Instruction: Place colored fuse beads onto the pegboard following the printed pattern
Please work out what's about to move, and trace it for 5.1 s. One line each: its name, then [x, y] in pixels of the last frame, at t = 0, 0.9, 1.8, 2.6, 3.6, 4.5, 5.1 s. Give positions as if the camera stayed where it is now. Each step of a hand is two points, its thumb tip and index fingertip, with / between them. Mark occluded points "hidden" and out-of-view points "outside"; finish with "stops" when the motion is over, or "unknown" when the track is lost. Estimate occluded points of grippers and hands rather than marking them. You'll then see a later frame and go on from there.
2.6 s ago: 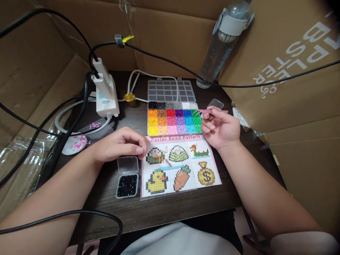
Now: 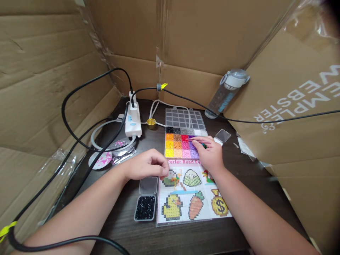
pink tweezers: [201, 140] [201, 138] [226, 154] [202, 176] [230, 164] [228, 164] [217, 168]
right hand: [194, 140]/[191, 139] [195, 139]/[193, 138] [214, 154]/[215, 152] [195, 178]/[192, 176] [223, 162]/[224, 159] [221, 162]/[223, 160] [211, 168]/[212, 165]

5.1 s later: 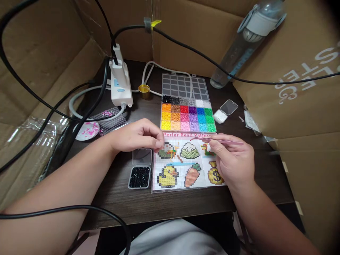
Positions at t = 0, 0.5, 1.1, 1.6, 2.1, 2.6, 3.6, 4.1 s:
pink tweezers: [217, 140] [222, 138] [222, 139] [222, 139] [222, 138] [225, 131] [214, 105] [208, 103]
left hand: [163, 147]/[159, 153] [162, 146]/[158, 153] [163, 142]/[155, 150] [162, 143]/[152, 149] [163, 142]/[147, 144] [160, 142]/[144, 143] [158, 143]/[144, 144] [156, 143]/[145, 145]
right hand: [209, 140]/[212, 137] [214, 138]/[216, 135] [214, 138]/[216, 135] [214, 138]/[216, 135] [214, 138]/[215, 135] [216, 129]/[217, 127] [202, 104]/[202, 105] [202, 103]/[201, 102]

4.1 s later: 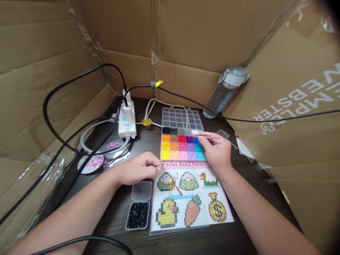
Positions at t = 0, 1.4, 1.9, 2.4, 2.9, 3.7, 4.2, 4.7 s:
pink tweezers: [204, 136] [240, 142] [239, 146] [233, 148] [231, 148] [220, 154] [209, 159] [198, 165]
left hand: [159, 176]/[148, 178] [164, 174]/[149, 176] [167, 173]/[152, 178] [168, 174]/[154, 178] [166, 175]/[152, 179] [162, 177]/[152, 179] stops
right hand: [199, 136]/[198, 135] [242, 143]/[242, 141] [231, 143]/[233, 142] [226, 149]/[225, 144] [225, 150]/[226, 147] [210, 156]/[208, 152] [199, 160]/[198, 158] [189, 170]/[189, 168]

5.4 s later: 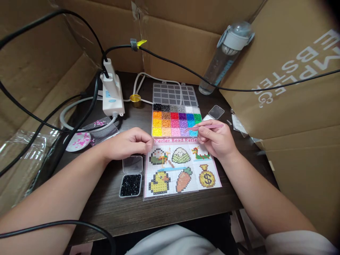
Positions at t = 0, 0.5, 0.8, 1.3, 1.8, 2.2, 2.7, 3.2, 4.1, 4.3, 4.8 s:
pink tweezers: [206, 127] [206, 126] [205, 126] [190, 136] [190, 135] [195, 131] [196, 130] [187, 139] [186, 140] [186, 140] [182, 142]
right hand: [197, 128]/[198, 127] [198, 127]/[199, 125] [198, 127]/[199, 126] [183, 140]/[183, 138] [182, 139]/[182, 138] [189, 134]/[190, 131] [190, 132]/[192, 130] [179, 143]/[179, 141] [177, 146]/[177, 143] [177, 146]/[177, 143] [173, 147]/[173, 145]

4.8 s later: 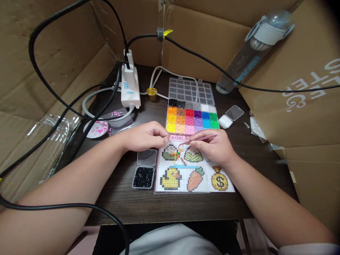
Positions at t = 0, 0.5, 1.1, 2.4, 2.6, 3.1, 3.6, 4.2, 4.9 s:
pink tweezers: [198, 140] [197, 140] [201, 136] [201, 136] [201, 136] [215, 126] [223, 122] [202, 135] [200, 136]
right hand: [188, 144]/[188, 141] [187, 144]/[187, 142] [192, 140]/[192, 139] [192, 140]/[192, 139] [192, 139]/[192, 139] [207, 128]/[207, 127] [215, 122]/[215, 123] [193, 139]/[193, 138] [191, 140]/[191, 139]

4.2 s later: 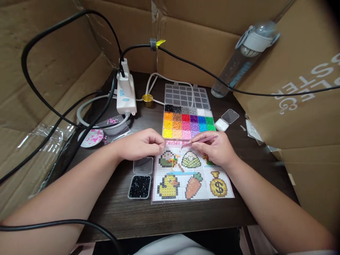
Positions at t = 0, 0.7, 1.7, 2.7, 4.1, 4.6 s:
pink tweezers: [199, 141] [197, 142] [195, 144] [193, 147] [185, 124] [184, 124]
right hand: [190, 145]/[190, 144] [188, 146]/[188, 145] [187, 146]/[186, 144] [183, 150]/[182, 150] [174, 124]/[175, 124] [173, 124]/[174, 124]

